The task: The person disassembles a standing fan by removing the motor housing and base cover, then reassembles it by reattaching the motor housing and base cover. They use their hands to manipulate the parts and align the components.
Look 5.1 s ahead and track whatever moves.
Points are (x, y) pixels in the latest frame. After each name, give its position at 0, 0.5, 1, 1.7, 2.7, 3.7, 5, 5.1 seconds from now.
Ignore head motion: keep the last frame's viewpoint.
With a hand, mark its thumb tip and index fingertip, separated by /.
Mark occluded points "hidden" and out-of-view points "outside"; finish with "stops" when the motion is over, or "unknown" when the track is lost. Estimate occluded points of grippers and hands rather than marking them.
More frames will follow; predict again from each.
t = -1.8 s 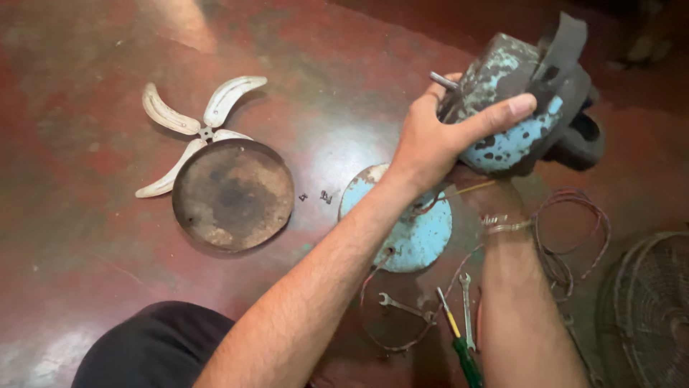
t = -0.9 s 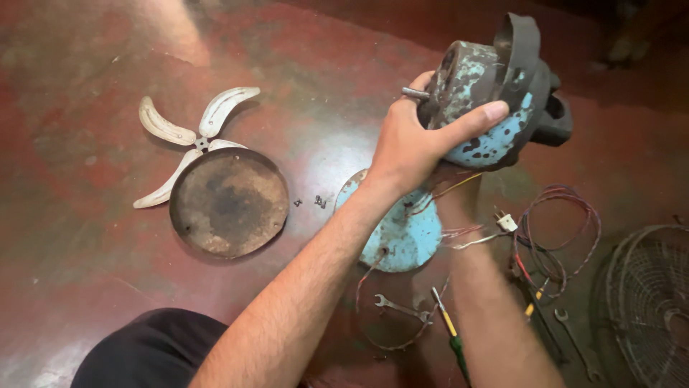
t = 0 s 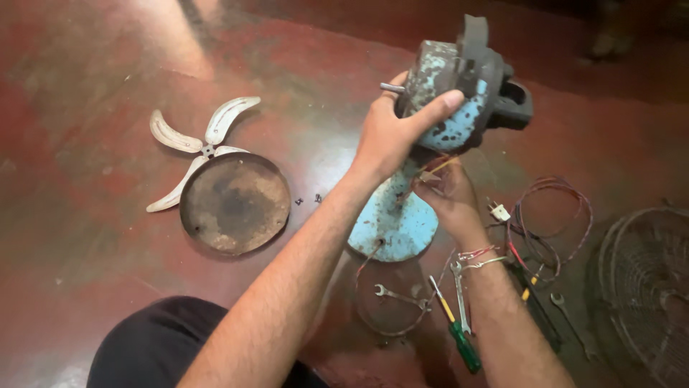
blue metal fan body (motor, pole and base): (422, 153) (430, 164) (426, 174) (421, 169) (413, 168) (425, 172) (438, 187) (438, 190)
left hand: (453, 101)/(445, 81) (431, 141)/(423, 114) (439, 160)/(418, 142) (440, 161)/(416, 136) (442, 166)/(421, 138) (406, 186)/(404, 155) (449, 152)/(434, 76) (449, 155)/(436, 86)
right hand: (415, 183)/(428, 154) (461, 164)/(467, 149) (455, 124)/(535, 5) (430, 141)/(498, 11) (405, 115)/(517, 28) (429, 102)/(512, 9) (456, 152)/(513, 64) (464, 156)/(512, 63)

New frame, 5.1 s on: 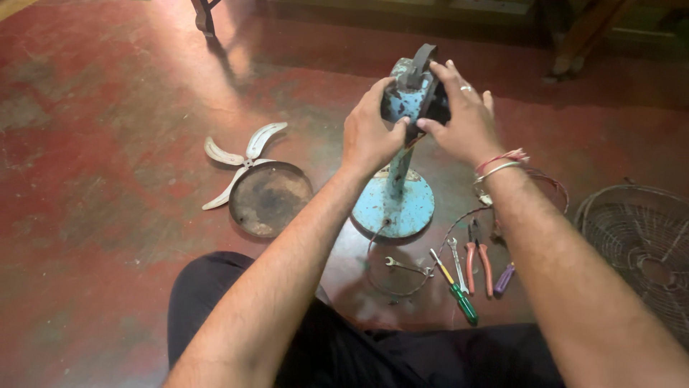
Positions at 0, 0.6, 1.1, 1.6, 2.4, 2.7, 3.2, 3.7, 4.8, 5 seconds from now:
blue metal fan body (motor, pole and base): (405, 149) (407, 144) (405, 148) (407, 153) (409, 143) (421, 134) stops
left hand: (406, 122)/(391, 80) (371, 172)/(365, 148) (379, 224)/(371, 193) (387, 219)/(373, 185) (384, 225)/(377, 184) (383, 205)/(372, 162) (356, 180)/(351, 133) (368, 219)/(361, 172) (365, 218)/(351, 175) (363, 218)/(351, 176)
right hand: (420, 126)/(435, 64) (444, 162)/(468, 138) (381, 181)/(402, 167) (383, 186)/(388, 175) (388, 185)/(396, 168) (411, 193)/(425, 164) (456, 189)/(478, 149) (463, 238)/(488, 197) (458, 239)/(482, 200) (456, 238)/(480, 198)

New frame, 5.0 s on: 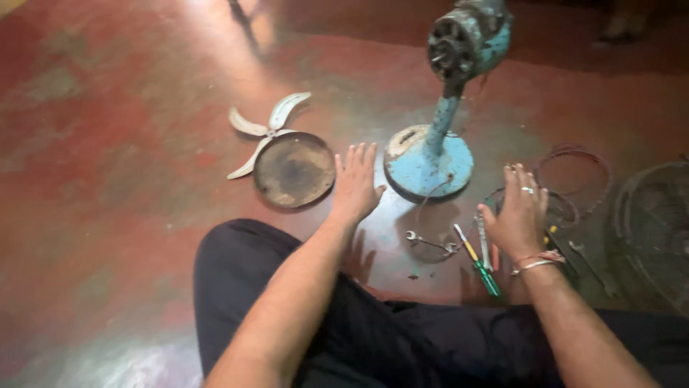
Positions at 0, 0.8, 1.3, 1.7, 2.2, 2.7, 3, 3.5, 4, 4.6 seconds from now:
left hand: (385, 187)/(372, 144) (383, 185)/(370, 141) (395, 182)/(391, 135) (411, 165)/(415, 118) (434, 162)/(436, 118) (428, 157)/(430, 114) (417, 154)/(415, 108) (415, 157)/(397, 114) (428, 154)/(413, 118) (427, 157)/(415, 125)
right hand: (482, 209)/(510, 166) (480, 204)/(506, 165) (490, 187)/(526, 151) (518, 170)/(566, 144) (528, 162)/(582, 135) (525, 161)/(576, 134) (519, 167)/(566, 136) (484, 185)/(513, 147) (474, 142)/(481, 130) (445, 117)/(445, 103)

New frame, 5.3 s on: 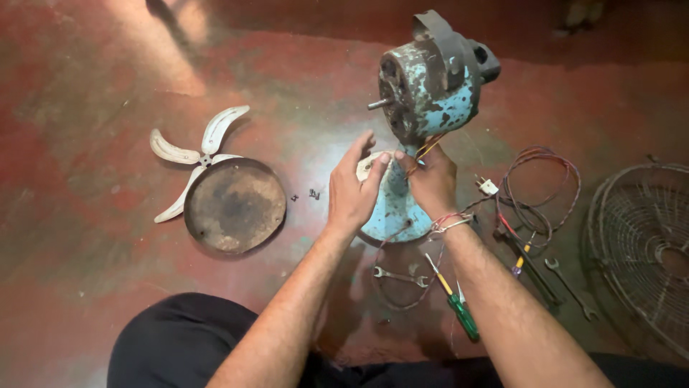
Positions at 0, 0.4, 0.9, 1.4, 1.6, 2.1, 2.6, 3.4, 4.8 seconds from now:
blue metal fan body (motor, pole and base): (411, 149) (403, 164) (406, 157) (412, 148) (415, 149) (407, 161) (401, 188) (372, 210) (376, 218)
left hand: (389, 158)/(368, 129) (423, 145)/(362, 76) (432, 134)/(387, 73) (444, 125)/(398, 24) (450, 130)/(422, 13) (415, 127)/(353, 18) (331, 182)/(275, 133) (302, 231)/(298, 214) (313, 248)/(292, 204)
right hand: (397, 153)/(411, 137) (399, 169)/(405, 159) (393, 168)/(407, 148) (390, 164)/(403, 148) (384, 166)/(398, 147) (392, 192)/(397, 176) (406, 199)/(399, 181) (383, 215)/(385, 207) (346, 254)/(344, 236)

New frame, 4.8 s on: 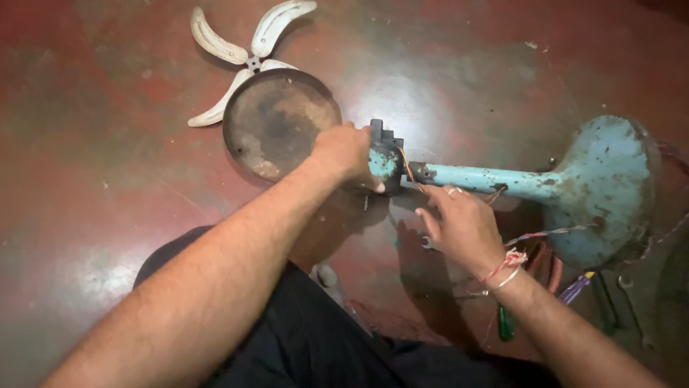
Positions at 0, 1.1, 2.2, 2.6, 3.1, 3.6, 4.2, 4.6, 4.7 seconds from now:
blue metal fan body (motor, pole and base): (474, 180) (460, 180) (466, 183) (460, 190) (462, 194) (457, 194) stops
left hand: (379, 192)/(364, 135) (363, 185)/(374, 154) (391, 189)/(369, 147) (391, 165)/(365, 171) (378, 184)/(359, 163) (378, 188)/(357, 146) stops
right hand: (422, 211)/(423, 191) (437, 186)/(436, 174) (443, 187)/(438, 176) (439, 192)/(434, 181) (441, 199)/(433, 186) (437, 198)/(437, 188) stops

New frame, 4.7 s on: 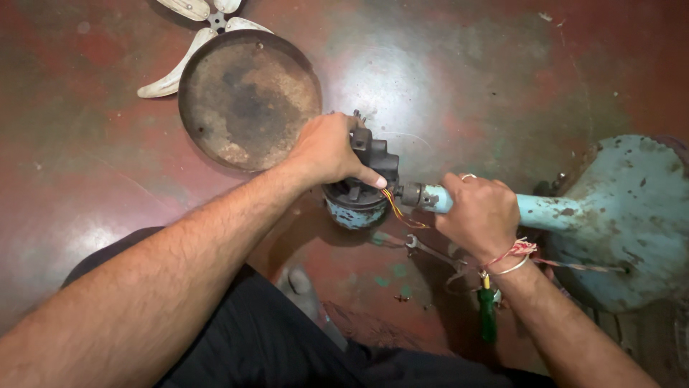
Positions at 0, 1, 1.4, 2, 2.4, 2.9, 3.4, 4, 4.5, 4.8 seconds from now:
blue metal fan body (motor, pole and base): (476, 204) (489, 191) (491, 190) (494, 187) (500, 184) (505, 181) (504, 185) (500, 190) (504, 184) (509, 184)
left hand: (378, 187)/(359, 137) (393, 187)/(382, 123) (395, 132)/(352, 131) (383, 128)/(354, 132) (387, 138)/(359, 101) (387, 152)/(373, 78) (385, 152)/(375, 85) (368, 91)/(375, 126) (382, 158)/(367, 98) (378, 169)/(364, 84)
right hand: (447, 205)/(451, 196) (462, 189)/(459, 173) (465, 187)/(460, 174) (461, 188)/(458, 169) (462, 181)/(464, 160) (467, 177)/(470, 156) (473, 179)/(470, 156) (469, 183)/(464, 161) (470, 181)/(470, 159) (470, 175)/(472, 157)

